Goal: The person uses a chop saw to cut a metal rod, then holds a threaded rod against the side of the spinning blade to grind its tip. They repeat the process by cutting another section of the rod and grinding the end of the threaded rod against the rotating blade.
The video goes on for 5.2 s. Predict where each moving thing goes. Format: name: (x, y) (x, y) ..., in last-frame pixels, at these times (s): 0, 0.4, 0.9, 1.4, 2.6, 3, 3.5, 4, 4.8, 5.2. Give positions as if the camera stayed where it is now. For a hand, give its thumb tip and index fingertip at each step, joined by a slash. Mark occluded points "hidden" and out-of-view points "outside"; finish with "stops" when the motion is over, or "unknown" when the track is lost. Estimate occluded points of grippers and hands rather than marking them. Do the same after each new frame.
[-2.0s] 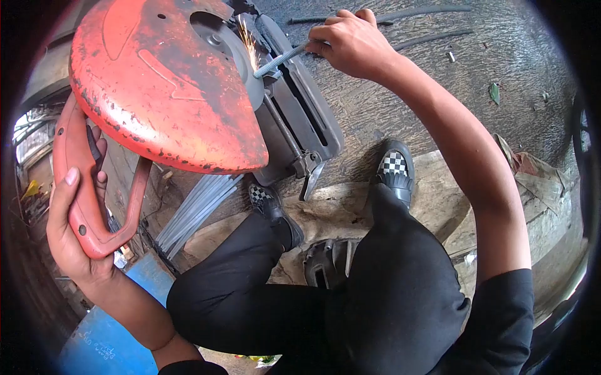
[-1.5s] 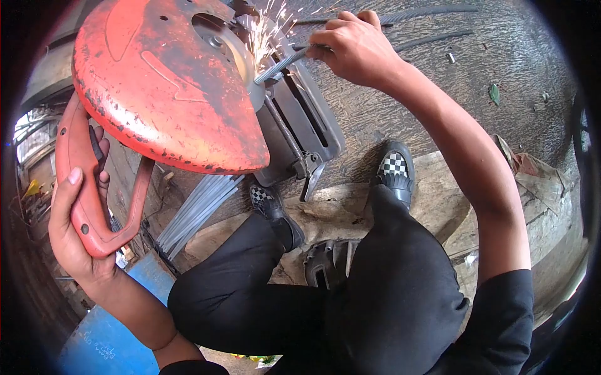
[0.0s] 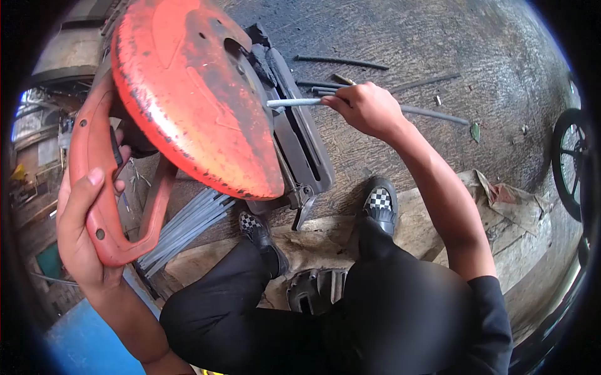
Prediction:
silver threaded rod: (368, 103) (372, 109) (366, 131) (348, 140) (364, 76) (365, 79) (370, 93) (364, 77) (365, 100) (365, 83)
left hand: (91, 169)/(102, 132) (87, 171)/(95, 143) (92, 171)/(99, 142) (86, 171)/(94, 144) (87, 167)/(96, 143) (87, 170)/(95, 147) (97, 183)/(100, 148) (90, 173)/(95, 150) (93, 176)/(93, 146) (91, 171)/(94, 146)
right hand: (326, 101)/(342, 107) (321, 109)/(340, 110) (328, 122)/(337, 125) (312, 126)/(321, 133) (320, 91)/(324, 86) (322, 94)/(325, 89) (331, 108)/(335, 103) (322, 91)/(324, 85) (330, 106)/(334, 103) (323, 98)/(329, 94)

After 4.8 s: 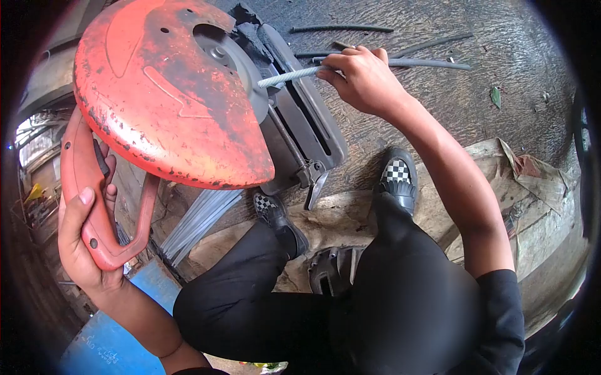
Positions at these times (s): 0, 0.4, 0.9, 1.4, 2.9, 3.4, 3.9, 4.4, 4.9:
red chop saw: (174, 95) (174, 94) (163, 96) (160, 93) (174, 96) stops
silver threaded rod: (364, 63) (362, 45) (398, 133) (380, 167) (340, 149) (340, 150) (334, 147) (335, 152) (336, 152)
left hand: (82, 191)/(83, 161) (79, 187)/(84, 161) (75, 191)/(82, 150) (77, 193)/(85, 149) (79, 189)/(86, 162) stops
right hand: (324, 74)/(330, 71) (315, 67)/(323, 61) (358, 119)/(368, 140) (376, 145)/(373, 187) (306, 129)/(318, 144) (307, 133)/(321, 137) (320, 132)/(310, 141) (314, 138)/(311, 142) (315, 142)/(311, 128)

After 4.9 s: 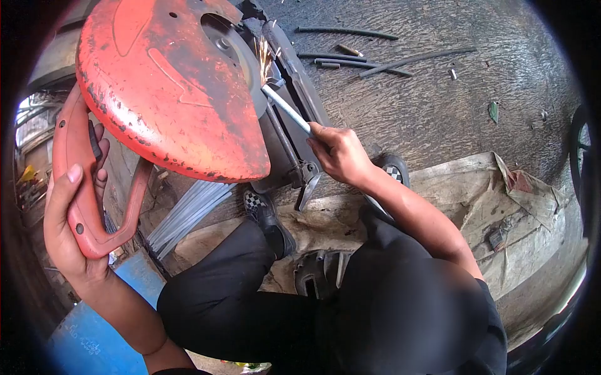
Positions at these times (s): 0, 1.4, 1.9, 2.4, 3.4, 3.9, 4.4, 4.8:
silver threaded rod: (332, 154) (335, 157) (341, 142) (335, 142) (343, 137) (336, 142) (335, 144) (343, 139)
right hand: (312, 142)/(309, 128) (310, 140)/(309, 136) (323, 126)/(328, 139) (315, 133)/(314, 131) (326, 123)/(327, 114) (316, 129)/(319, 133) (317, 134)/(311, 116) (333, 135)/(320, 108)

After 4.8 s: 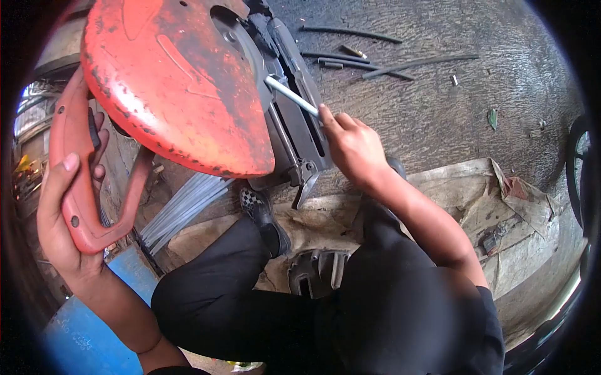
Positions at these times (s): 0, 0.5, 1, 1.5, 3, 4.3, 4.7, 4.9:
red chop saw: (179, 76) (163, 66) (161, 73) (179, 75) stops
silver threaded rod: (346, 139) (409, 146) (398, 109) (379, 58) (386, 47) stops
left hand: (68, 158)/(81, 138) (64, 161)/(78, 120) (65, 153)/(79, 115) (66, 158)/(80, 127) (69, 160)/(77, 136) stops
right hand: (335, 135)/(324, 107) (396, 141)/(381, 129) (378, 106)/(383, 111) (335, 64)/(354, 64) (341, 61)/(352, 61) (335, 61)/(346, 56) (328, 64)/(342, 60) (328, 61)/(338, 56)

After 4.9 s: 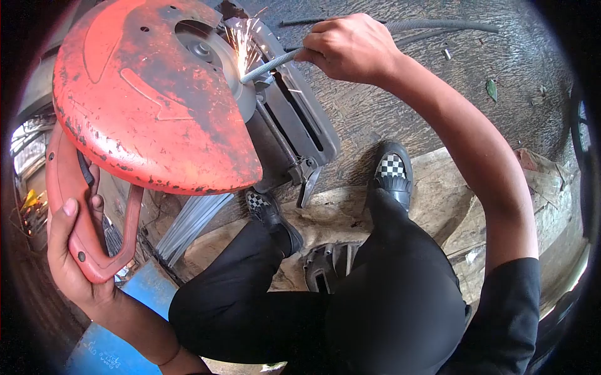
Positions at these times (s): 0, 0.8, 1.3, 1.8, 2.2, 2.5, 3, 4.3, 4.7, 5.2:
red chop saw: (155, 98) (130, 102) (114, 97) (115, 100) (124, 104) (144, 103) (156, 95) (144, 92) (131, 83) (129, 83)
silver threaded rod: (362, 33) (400, 111) (397, 135) (395, 137) (366, 128) (364, 117) (362, 99) (380, 89) (423, 119) (510, 85)
left hand: (67, 200)/(75, 173) (59, 206)/(66, 157) (58, 209)/(63, 157) (59, 207)/(65, 156) (61, 206)/(69, 155) (67, 199)/(71, 156) (65, 196)/(71, 168) (64, 199)/(68, 161) (61, 208)/(66, 157) (62, 207)/(65, 156)
right hand: (304, 55)/(315, 48) (381, 97)/(379, 117) (395, 121)/(381, 140) (368, 133)/(369, 134) (347, 126)/(355, 126) (328, 112)/(347, 117) (317, 97)/(333, 99) (354, 103)/(376, 101) (415, 111)/(395, 125) (496, 97)/(526, 91)

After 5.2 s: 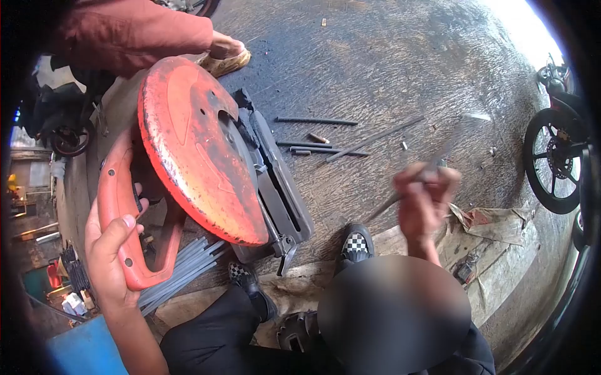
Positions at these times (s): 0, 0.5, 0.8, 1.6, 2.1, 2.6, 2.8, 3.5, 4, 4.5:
silver threaded rod: (423, 174) (396, 147) (377, 172) (339, 199) (334, 215) (327, 216) (322, 216) (317, 216) (315, 211) (318, 210)
left hand: (125, 216)/(121, 178) (124, 217)/(120, 176) (123, 215)/(121, 178) (123, 212)/(125, 177) (121, 207)/(121, 177) (117, 205)/(119, 181) (115, 204)/(116, 183) (116, 201)/(120, 193) (115, 200)/(120, 192) (121, 201)/(119, 185)
right hand: (414, 183)/(433, 175) (389, 160)/(389, 147) (348, 173)/(353, 176) (339, 193)/(335, 206) (321, 209)/(321, 213) (311, 202)/(301, 215) (305, 203)/(298, 217) (297, 206)/(298, 206) (302, 207)/(297, 191) (305, 197)/(302, 214)

